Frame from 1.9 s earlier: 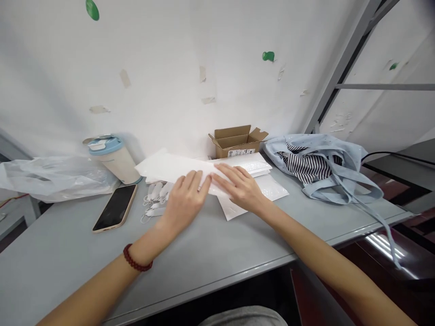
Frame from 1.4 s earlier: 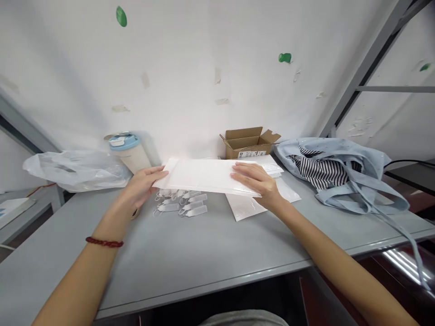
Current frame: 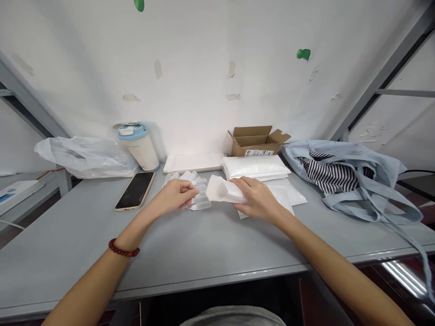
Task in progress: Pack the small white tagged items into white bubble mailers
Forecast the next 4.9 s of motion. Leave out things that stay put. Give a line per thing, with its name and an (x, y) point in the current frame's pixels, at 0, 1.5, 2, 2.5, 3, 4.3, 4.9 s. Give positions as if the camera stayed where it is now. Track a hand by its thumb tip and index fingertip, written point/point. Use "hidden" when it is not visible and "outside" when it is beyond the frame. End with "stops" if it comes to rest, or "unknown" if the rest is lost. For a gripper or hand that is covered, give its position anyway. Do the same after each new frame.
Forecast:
white bubble mailer: (250, 195) (250, 198) (254, 197) (255, 199) (254, 205) (254, 199) (258, 209)
small white tag with loop: (200, 206) (200, 206) (202, 200) (201, 188) (212, 200) hidden hidden
small white tag with loop: hidden hidden hidden hidden hidden (192, 174) (218, 203)
left hand: (202, 193)/(196, 200) (199, 186)/(200, 189) (196, 207)/(192, 209) (195, 184)/(192, 190) (216, 205)/(215, 213) (180, 174)/(180, 175) (219, 209)/(223, 211)
right hand: (237, 200)/(229, 185) (235, 206)/(227, 188) (238, 201)/(232, 185) (237, 206)/(230, 189) (234, 210)/(224, 194) (236, 203)/(229, 186) (230, 215)/(220, 198)

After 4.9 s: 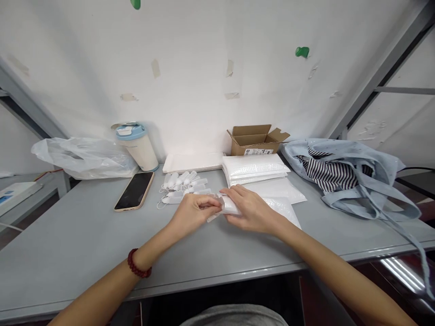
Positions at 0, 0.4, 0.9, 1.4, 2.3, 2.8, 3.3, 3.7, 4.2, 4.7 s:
white bubble mailer: (258, 208) (261, 215) (254, 211) (257, 213) (248, 204) (252, 200) (279, 191) (270, 191) (270, 191) (273, 188)
left hand: (219, 208)/(223, 210) (217, 219)/(218, 228) (226, 208)/(222, 218) (230, 215)/(220, 222) (205, 182)/(208, 193) (207, 198)/(219, 195) (229, 191)/(224, 204) (238, 199)/(237, 202) (228, 185)/(225, 196) (203, 168)/(198, 166)
right hand: (230, 214)/(220, 197) (226, 226)/(215, 211) (229, 217)/(217, 197) (226, 224)/(212, 206) (227, 208)/(216, 195) (233, 200)/(224, 199) (228, 200)/(225, 182) (238, 216)/(241, 203) (247, 213)/(250, 206) (225, 216)/(239, 207)

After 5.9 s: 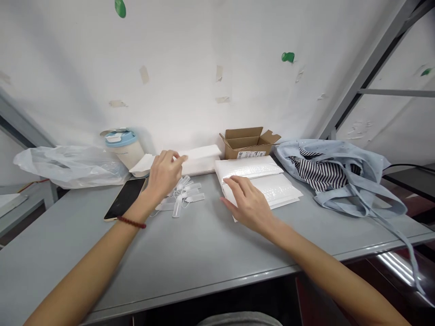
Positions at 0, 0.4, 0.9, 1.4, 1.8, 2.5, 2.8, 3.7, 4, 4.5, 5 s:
white bubble mailer: (178, 158) (199, 189) (213, 183) (237, 204) (236, 206) (236, 206) (235, 210) (236, 213) (236, 211) (238, 210) (237, 215)
small white tag with loop: hidden hidden hidden hidden hidden hidden hidden hidden hidden (183, 181) (202, 201)
left hand: (175, 163)/(186, 159) (212, 201)/(219, 198) (178, 180)/(181, 177) (209, 206)/(214, 197) (209, 206)/(207, 212) unknown
right hand: (225, 196)/(225, 182) (227, 199)/(220, 191) (237, 190)/(223, 181) (222, 221)/(213, 185) (222, 212)/(215, 185) (227, 211)/(219, 190) (226, 215)/(217, 192) (225, 215)/(217, 193) (224, 215)/(217, 193) (224, 214)/(219, 192) (223, 219)/(213, 200)

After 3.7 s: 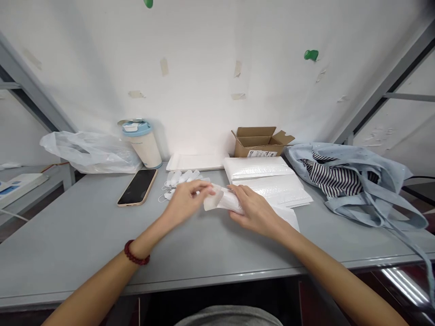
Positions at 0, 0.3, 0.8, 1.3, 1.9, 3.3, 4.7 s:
white bubble mailer: (251, 207) (251, 206) (252, 206) (252, 210) (247, 214) (250, 218) (246, 219)
small white tag with loop: hidden hidden (195, 174) (212, 195) hidden hidden hidden
left hand: (209, 189)/(212, 189) (173, 179)/(167, 183) (183, 174)/(183, 180) (213, 200)/(211, 209) (185, 181)/(188, 182) (211, 217)/(211, 226) (211, 196)/(203, 209)
right hand: (234, 211)/(227, 189) (233, 210)/(228, 188) (234, 210)/(229, 188) (232, 214)/(224, 195) (229, 220)/(220, 199) (229, 225)/(217, 204) (225, 223)/(213, 210)

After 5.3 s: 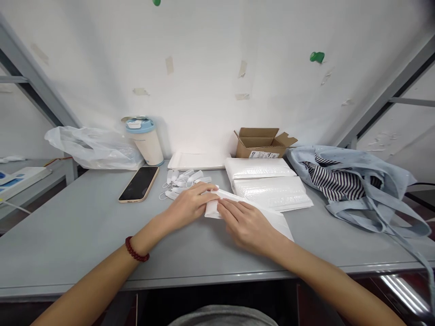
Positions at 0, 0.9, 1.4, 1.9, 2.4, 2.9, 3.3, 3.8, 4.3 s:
white bubble mailer: (249, 216) (280, 183) (270, 189) (273, 189) (276, 184) stops
white bubble mailer: (197, 160) (197, 160) (197, 160) (197, 160) (197, 160) (201, 158) (196, 156) (210, 164) (240, 177)
left hand: (208, 199)/(220, 200) (245, 184)/(238, 194) (247, 187)/(244, 197) (234, 175)/(230, 187) (199, 165)/(196, 165) (197, 163)/(201, 164) (187, 157)/(192, 158) (199, 177)/(210, 169) (200, 174)/(201, 172)
right hand: (229, 216)/(217, 207) (263, 178)/(262, 174) (271, 181)/(278, 183) (266, 182)/(275, 183) (253, 180)/(259, 178) (251, 182)/(256, 179) (253, 180)/(257, 179) (245, 184)/(239, 168) (252, 188)/(235, 175)

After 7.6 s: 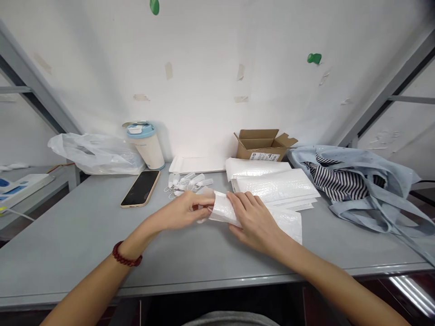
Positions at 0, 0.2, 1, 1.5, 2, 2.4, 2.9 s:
white bubble mailer: (251, 215) (249, 213) (250, 212) (263, 217) (261, 221) (260, 224) (249, 227)
small white tag with loop: hidden hidden (190, 193) (210, 204) (216, 210) hidden hidden
left hand: (213, 210)/(222, 213) (199, 187)/(202, 189) (180, 189)/(177, 195) (210, 205)/(210, 211) (219, 207)/(219, 215) (221, 219)/(218, 231) (218, 220)/(215, 225)
right hand: (234, 221)/(227, 195) (235, 220)/(227, 195) (236, 218)/(229, 195) (236, 219)/(226, 197) (234, 223)/(223, 202) (232, 226)/(221, 205) (224, 232)/(222, 201)

